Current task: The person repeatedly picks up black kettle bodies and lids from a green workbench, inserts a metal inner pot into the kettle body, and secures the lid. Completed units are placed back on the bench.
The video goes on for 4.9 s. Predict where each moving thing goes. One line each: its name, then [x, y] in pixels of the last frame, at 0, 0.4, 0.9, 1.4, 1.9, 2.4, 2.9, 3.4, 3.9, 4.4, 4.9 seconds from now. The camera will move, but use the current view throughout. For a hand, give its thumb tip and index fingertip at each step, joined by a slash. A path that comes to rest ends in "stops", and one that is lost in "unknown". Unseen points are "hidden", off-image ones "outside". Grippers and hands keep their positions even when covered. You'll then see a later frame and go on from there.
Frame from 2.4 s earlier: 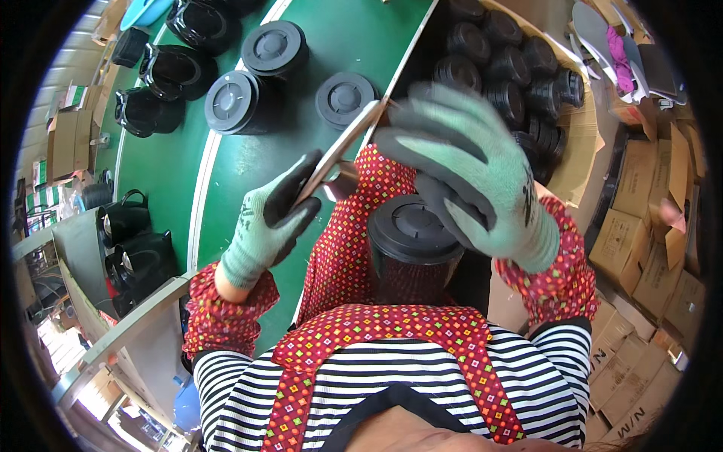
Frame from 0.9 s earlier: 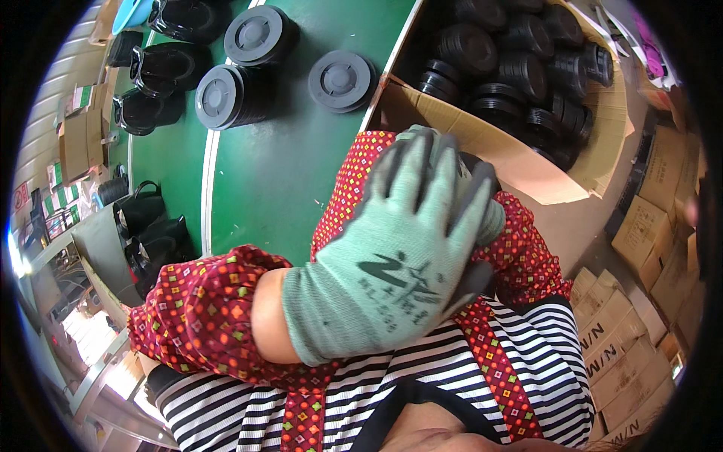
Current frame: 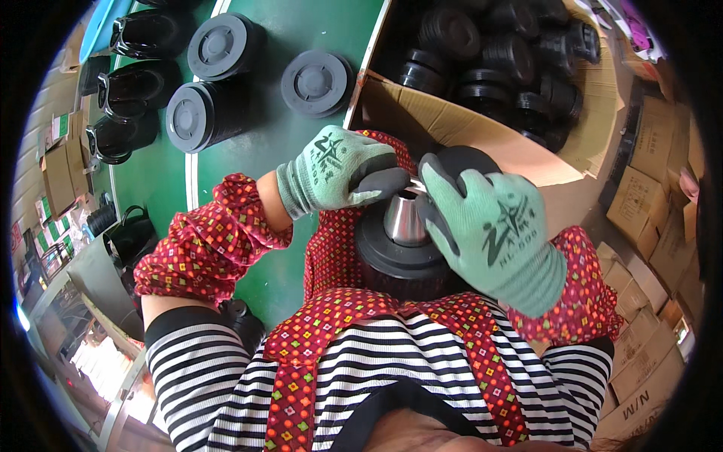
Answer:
metal T-handle wrench: [407, 212] [318, 145] [271, 186] [222, 267] stops
black kettle body: [404, 262] [408, 251] [409, 220] [173, 190] [152, 149] stops
black kettle body: [130, 234] [130, 234] [130, 234] [130, 234] [130, 234] [130, 209] [112, 276] [258, 255] [302, 246] [283, 215] [309, 247]
round black lid: [316, 82] [316, 82] [316, 82] [316, 82] [316, 82] [316, 82] [316, 82] [316, 82] [316, 82] [321, 83] [359, 267]
left hand: [381, 196]/[384, 169] [291, 157]/[286, 153] [304, 212]/[258, 182] [193, 233]/[196, 217] [150, 164]/[150, 175] [128, 206]/[122, 213] [143, 290]/[126, 294] [194, 267]/[165, 247] [285, 247]/[289, 209] [270, 229]/[271, 199] [318, 240]/[310, 207]
right hand: [431, 218]/[426, 161] [436, 262]/[433, 204] [448, 207]/[460, 160] [300, 165]/[295, 142] [331, 174]/[327, 153] [324, 195]/[311, 174] [159, 259]/[170, 180] [318, 280]/[296, 201] [264, 180]/[261, 114] [313, 105]/[310, 46] [355, 332]/[335, 201]

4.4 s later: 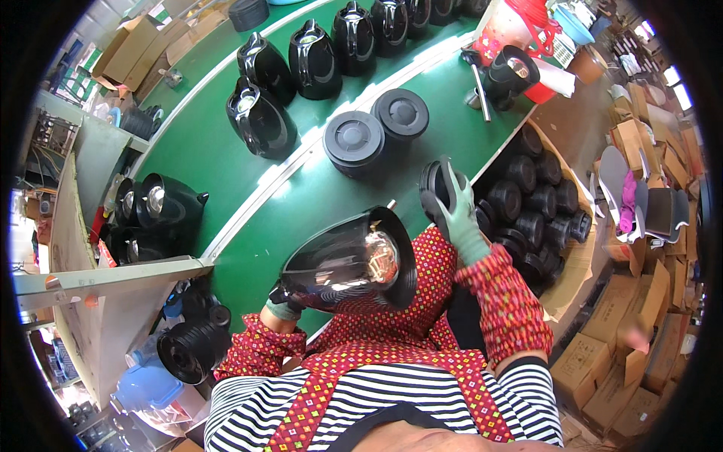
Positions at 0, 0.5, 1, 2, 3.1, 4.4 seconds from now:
black kettle body: [350, 263] [400, 293] [435, 300] [441, 316] [428, 304] [443, 322]
round black lid: [435, 190] [478, 303] [506, 305] [512, 323] [502, 320] [485, 320]
left hand: [340, 267]/[350, 245] [380, 296]/[389, 267] [392, 274]/[398, 247] [393, 297]/[390, 260] [398, 291]/[400, 263] [413, 297]/[436, 283]
right hand: [422, 200]/[444, 162] [463, 344]/[477, 259] [522, 294]/[491, 255] [539, 310]/[513, 261] [495, 342]/[512, 271] [499, 275]/[455, 265]

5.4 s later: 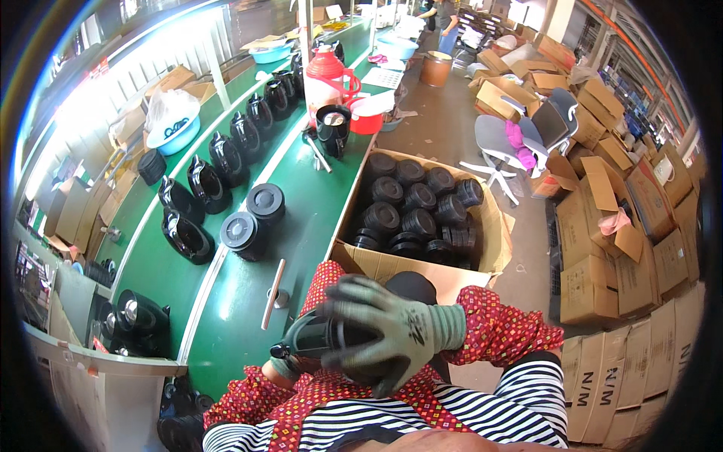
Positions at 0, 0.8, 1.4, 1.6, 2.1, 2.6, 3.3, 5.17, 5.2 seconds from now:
metal T-handle wrench: [276, 296] [276, 296] [276, 296] [276, 296] [276, 296] [277, 292] [330, 250] [341, 280] [343, 274]
black kettle body: [322, 339] [314, 305] [331, 308] [330, 309] [320, 297] [384, 310] [359, 307] stops
round black lid: [359, 337] hidden hidden hidden hidden [388, 269] [357, 278] stops
left hand: [338, 343]/[350, 310] [288, 287]/[284, 276] [334, 349]/[333, 304] [332, 345]/[332, 314] [331, 327]/[316, 295] [287, 323]/[261, 288] [315, 279]/[316, 246] [332, 231]/[356, 246] [337, 227]/[354, 239]
right hand: [383, 396]/[329, 364] [347, 317]/[346, 274] [360, 334]/[335, 305] [359, 337]/[337, 311] [372, 316]/[367, 269] [385, 283]/[388, 265] [349, 252]/[334, 228] [357, 296]/[342, 271] [356, 294]/[342, 270]

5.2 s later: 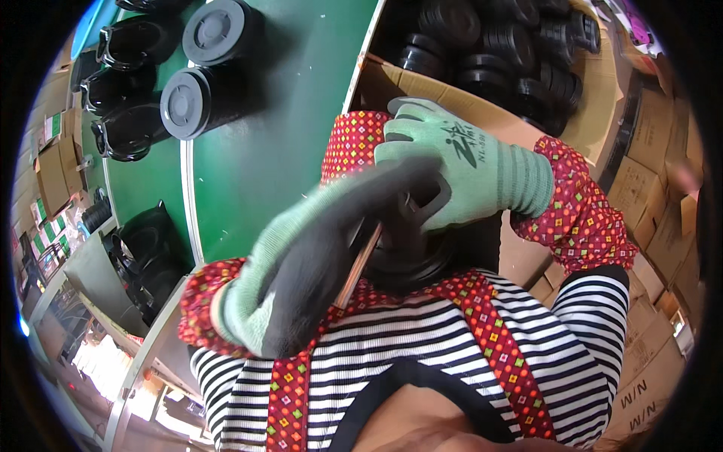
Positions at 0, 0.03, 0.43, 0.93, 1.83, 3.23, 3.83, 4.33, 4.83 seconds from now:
metal T-handle wrench: [373, 237] [379, 216] [377, 185] [363, 186] [248, 166] stops
black kettle body: [407, 275] [407, 275] [407, 275] [407, 275] [407, 275] [407, 275] [400, 273] [408, 232] [401, 226]
round black lid: [409, 251] [409, 251] [409, 251] [409, 251] [409, 251] [409, 251] [403, 224] [365, 57] outside
left hand: [340, 286]/[414, 196] [356, 260]/[411, 165] [386, 224]/[365, 138] [355, 213]/[371, 132] [219, 175]/[181, 149] [260, 193]/[245, 120] [312, 165]/[354, 98] [388, 267]/[334, 160] [373, 254]/[331, 173]
right hand: [402, 218]/[376, 165] [402, 215]/[376, 164] [377, 215]/[357, 157] [370, 224]/[382, 160] [557, 182]/[535, 120] [481, 110]/[406, 94] [409, 245]/[395, 169] [365, 48]/[360, 36] [313, 96]/[282, 88]

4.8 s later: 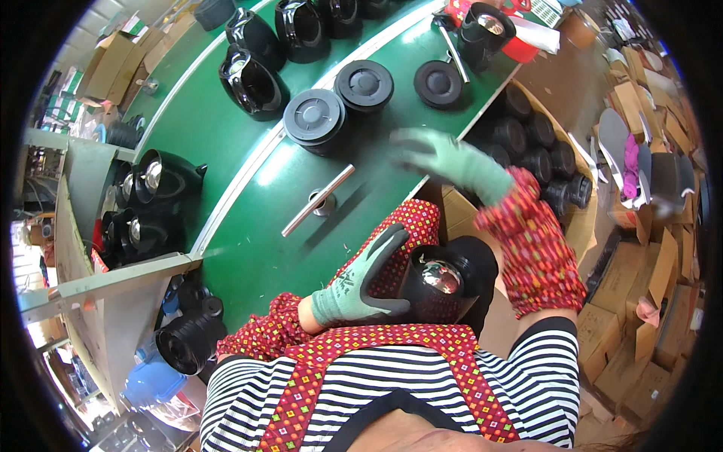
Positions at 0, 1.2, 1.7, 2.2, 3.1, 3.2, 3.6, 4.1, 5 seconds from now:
black kettle body: [435, 288] [344, 226] [293, 208] [301, 209] [377, 272] [386, 277] [400, 316] [406, 313] [405, 351]
round black lid: [365, 84] [365, 84] [359, 80] [368, 77] [457, 292] [476, 282] [492, 311] [493, 324] [465, 401]
left hand: [400, 308]/[401, 232] [345, 238]/[353, 197] [336, 242]/[317, 188] [329, 239]/[320, 190] [358, 255]/[366, 225] [357, 259]/[349, 226] [338, 283]/[335, 237] [328, 279]/[330, 226] [417, 334]/[446, 294]
right hand: [406, 176]/[388, 158] [393, 274]/[386, 237] [346, 101]/[347, 62] [366, 100]/[359, 54] [430, 343]/[468, 237] [464, 322]/[488, 223] [489, 335]/[493, 241] [510, 354]/[499, 254] [442, 439]/[438, 420]

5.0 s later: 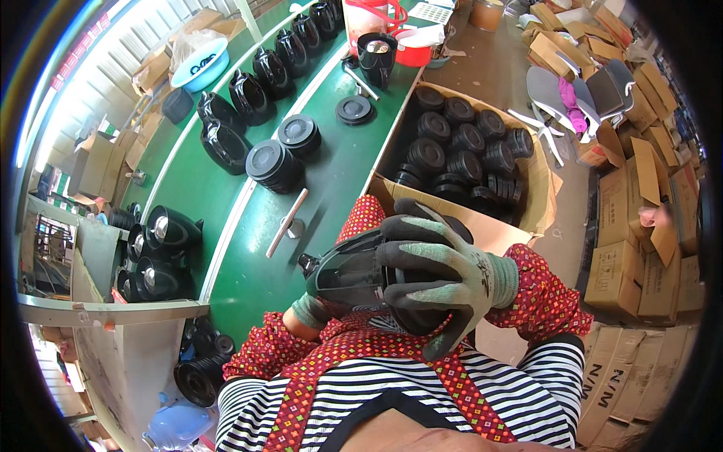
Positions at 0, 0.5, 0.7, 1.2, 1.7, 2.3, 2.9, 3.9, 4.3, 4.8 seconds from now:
metal T-handle wrench: [289, 225] [289, 225] [289, 225] [289, 225] [289, 225] [289, 225] [289, 225] [299, 225] [370, 167] [395, 191]
black kettle body: [356, 275] [375, 227] [366, 244] [339, 276] [341, 253] [360, 252] [352, 246] [390, 269] [390, 230] [390, 230]
round black lid: [412, 288] [454, 222] [438, 235] [399, 272] hidden hidden hidden [388, 234] [391, 215] [391, 215]
left hand: [372, 272]/[387, 236] [306, 207]/[325, 194] [291, 229]/[315, 219] [339, 269]/[356, 248] [317, 240]/[314, 220] [365, 296]/[363, 246] [364, 283]/[353, 227] [295, 243]/[288, 219] [353, 208]/[357, 178] [458, 252]/[465, 223]
right hand: [430, 360]/[384, 301] [453, 196]/[432, 176] [440, 208]/[417, 191] [390, 319]/[369, 252] [406, 238]/[411, 208] [394, 283]/[368, 244] [383, 273]/[357, 231] [401, 255]/[395, 236] [386, 192]/[370, 161] [384, 222]/[373, 210]

